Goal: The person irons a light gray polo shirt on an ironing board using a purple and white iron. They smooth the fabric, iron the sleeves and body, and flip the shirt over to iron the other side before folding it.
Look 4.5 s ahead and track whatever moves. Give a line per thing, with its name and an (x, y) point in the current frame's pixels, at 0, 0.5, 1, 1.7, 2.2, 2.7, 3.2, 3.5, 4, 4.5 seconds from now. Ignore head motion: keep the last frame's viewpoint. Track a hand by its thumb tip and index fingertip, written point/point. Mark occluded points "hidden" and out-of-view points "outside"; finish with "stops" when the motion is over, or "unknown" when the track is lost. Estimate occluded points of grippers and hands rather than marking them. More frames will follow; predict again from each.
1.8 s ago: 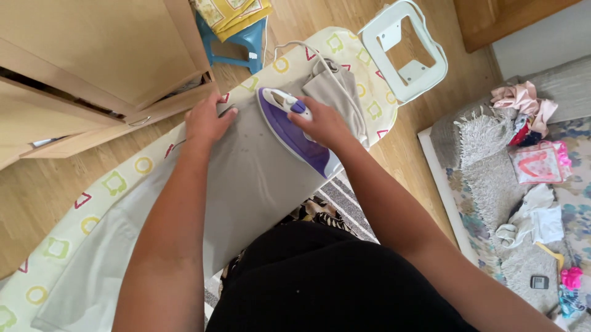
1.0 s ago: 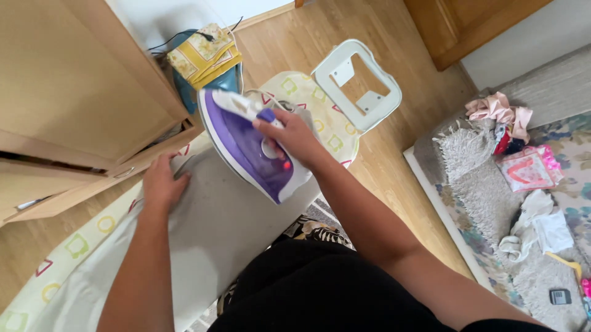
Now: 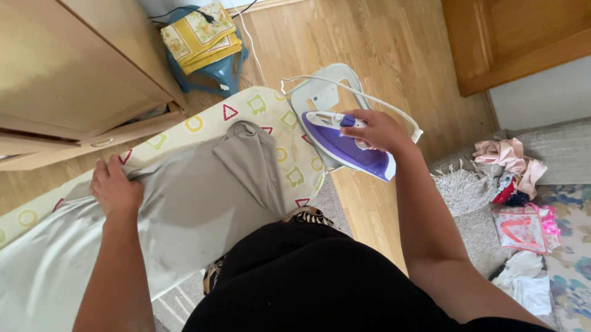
purple and white iron: (351, 145) (339, 122) (337, 129) stops
light gray polo shirt: (148, 221) (152, 232) (134, 249) (134, 237) (131, 241) (141, 233) (150, 233) (149, 233) (151, 232) (155, 227)
left hand: (133, 185)/(118, 157) (154, 180)/(144, 177) (100, 205)/(91, 213) (98, 200)/(94, 198) (227, 194)/(218, 171) (236, 195)/(225, 171) (284, 196)/(292, 182) (294, 188)/(296, 188) (301, 190)/(302, 190) (273, 215)/(272, 208)
right hand: (343, 130)/(341, 118) (306, 106)/(303, 86) (248, 157)/(249, 145) (270, 127)/(269, 127) (272, 174)/(276, 172) (287, 157)/(290, 151) (257, 123)/(259, 121) (260, 115)/(262, 115) (266, 118)/(265, 111) (288, 155)/(289, 144)

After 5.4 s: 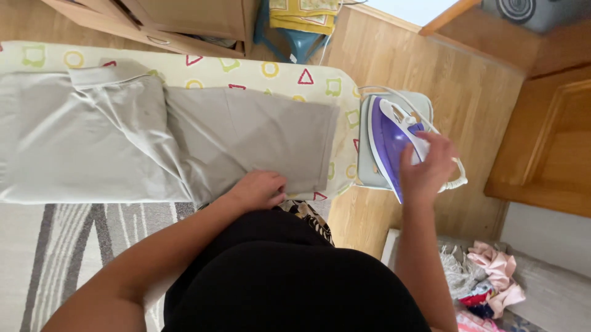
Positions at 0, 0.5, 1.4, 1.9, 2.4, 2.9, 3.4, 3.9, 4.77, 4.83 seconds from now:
purple and white iron: (401, 143) (377, 156) (272, 126) (304, 164) (280, 141) (260, 117) (374, 151) (389, 155) stops
light gray polo shirt: (166, 138) (143, 138) (138, 139) (138, 142) (152, 151) (115, 148) (151, 144) (129, 144) (40, 186) (30, 192)
left hand: (282, 195)/(278, 189) (236, 103)/(229, 90) (216, 88)/(210, 93) (216, 94)/(211, 97) (166, 113)/(163, 95) (188, 112)/(183, 102) (228, 102)/(223, 100) (202, 145)/(199, 151) outside outside
right hand: (403, 148)/(411, 137) (374, 150)/(378, 127) (257, 125)/(261, 105) (293, 188)/(288, 162) (266, 146)/(269, 123) (241, 104)/(259, 88) (370, 132)/(388, 126) (394, 100)/(415, 76) (79, 109)/(72, 109) (73, 107)/(57, 105)

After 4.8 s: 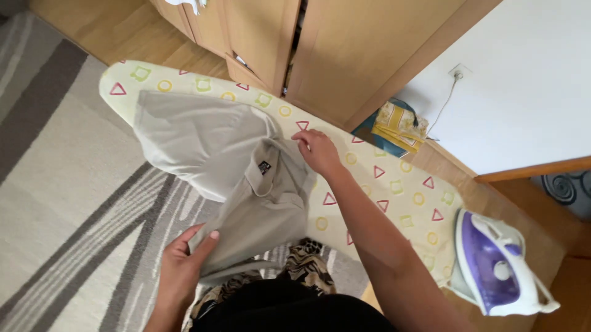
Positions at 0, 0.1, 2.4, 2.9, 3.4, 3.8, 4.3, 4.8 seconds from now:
light gray polo shirt: (242, 180) (228, 181) hidden hidden (291, 149) (280, 161) (277, 168) (245, 198)
left hand: (215, 232)/(216, 223) (188, 233)/(191, 226) unknown
right hand: (301, 142)/(293, 140) (289, 138)/(278, 133) unknown

